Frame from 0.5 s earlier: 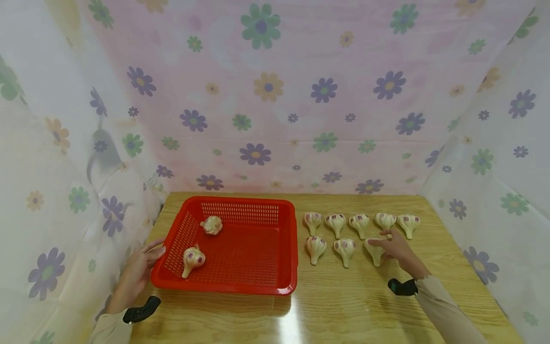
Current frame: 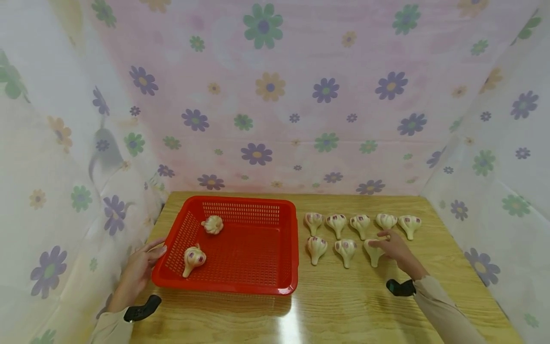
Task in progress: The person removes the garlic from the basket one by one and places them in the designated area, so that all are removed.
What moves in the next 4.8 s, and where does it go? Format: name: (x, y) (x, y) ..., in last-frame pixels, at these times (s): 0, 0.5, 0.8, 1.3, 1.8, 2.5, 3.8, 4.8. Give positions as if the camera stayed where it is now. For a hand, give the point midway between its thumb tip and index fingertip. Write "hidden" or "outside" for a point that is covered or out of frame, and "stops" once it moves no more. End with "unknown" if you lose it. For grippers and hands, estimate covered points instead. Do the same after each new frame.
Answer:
right hand: (382, 239) (369, 223) (347, 217) (313, 215) (281, 226) (245, 241) (201, 251) (203, 252)

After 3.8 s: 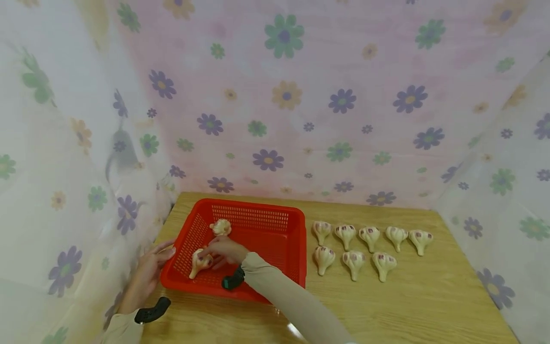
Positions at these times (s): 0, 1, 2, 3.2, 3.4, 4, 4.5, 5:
white garlic bulb with purple marks: (201, 260) (207, 256) (237, 242) (262, 239) (266, 240) (280, 236) (290, 233) (295, 233)
right hand: (209, 255) (211, 255) (244, 238) (270, 235) (275, 235) (289, 231) (299, 229) (305, 227)

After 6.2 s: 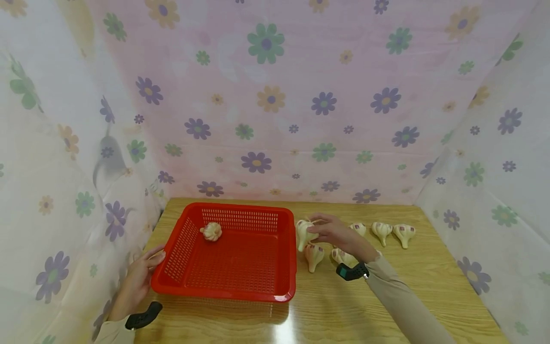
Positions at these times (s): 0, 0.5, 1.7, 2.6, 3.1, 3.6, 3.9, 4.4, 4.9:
white garlic bulb with purple marks: (305, 232) (316, 233) (346, 236) (372, 245) (386, 247) (393, 251) (394, 253) stops
right hand: (316, 226) (329, 227) (361, 229) (387, 236) (398, 239) (400, 244) (400, 247) (399, 249) (402, 245)

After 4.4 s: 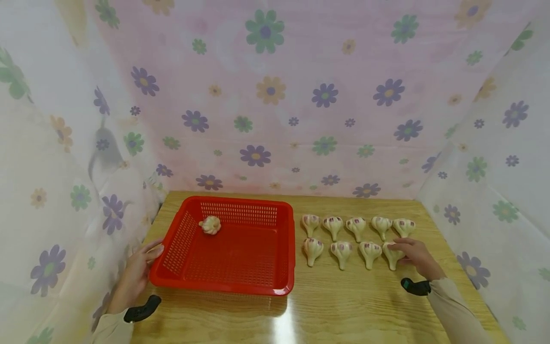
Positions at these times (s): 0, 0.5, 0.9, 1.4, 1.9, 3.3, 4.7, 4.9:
right hand: (399, 245) (402, 241) (392, 230) (354, 219) (319, 220) (243, 219) (214, 223) (215, 221)

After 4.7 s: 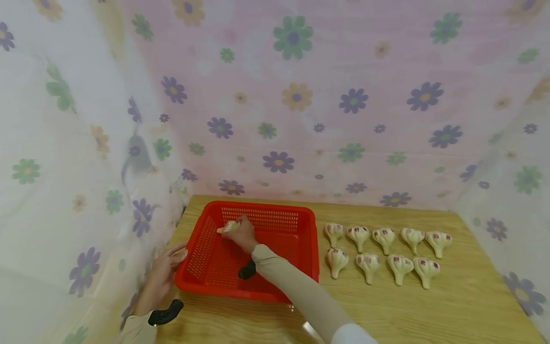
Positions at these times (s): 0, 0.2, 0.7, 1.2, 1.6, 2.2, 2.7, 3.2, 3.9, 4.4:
white garlic bulb with purple marks: (230, 228) (230, 228) (236, 229) (257, 232) (284, 234) (326, 234) (349, 238) (369, 244) (399, 249) (423, 252)
right hand: (236, 229) (237, 227) (243, 226) (265, 229) (293, 233) (338, 232) (361, 238) (381, 241) (415, 247) (439, 247)

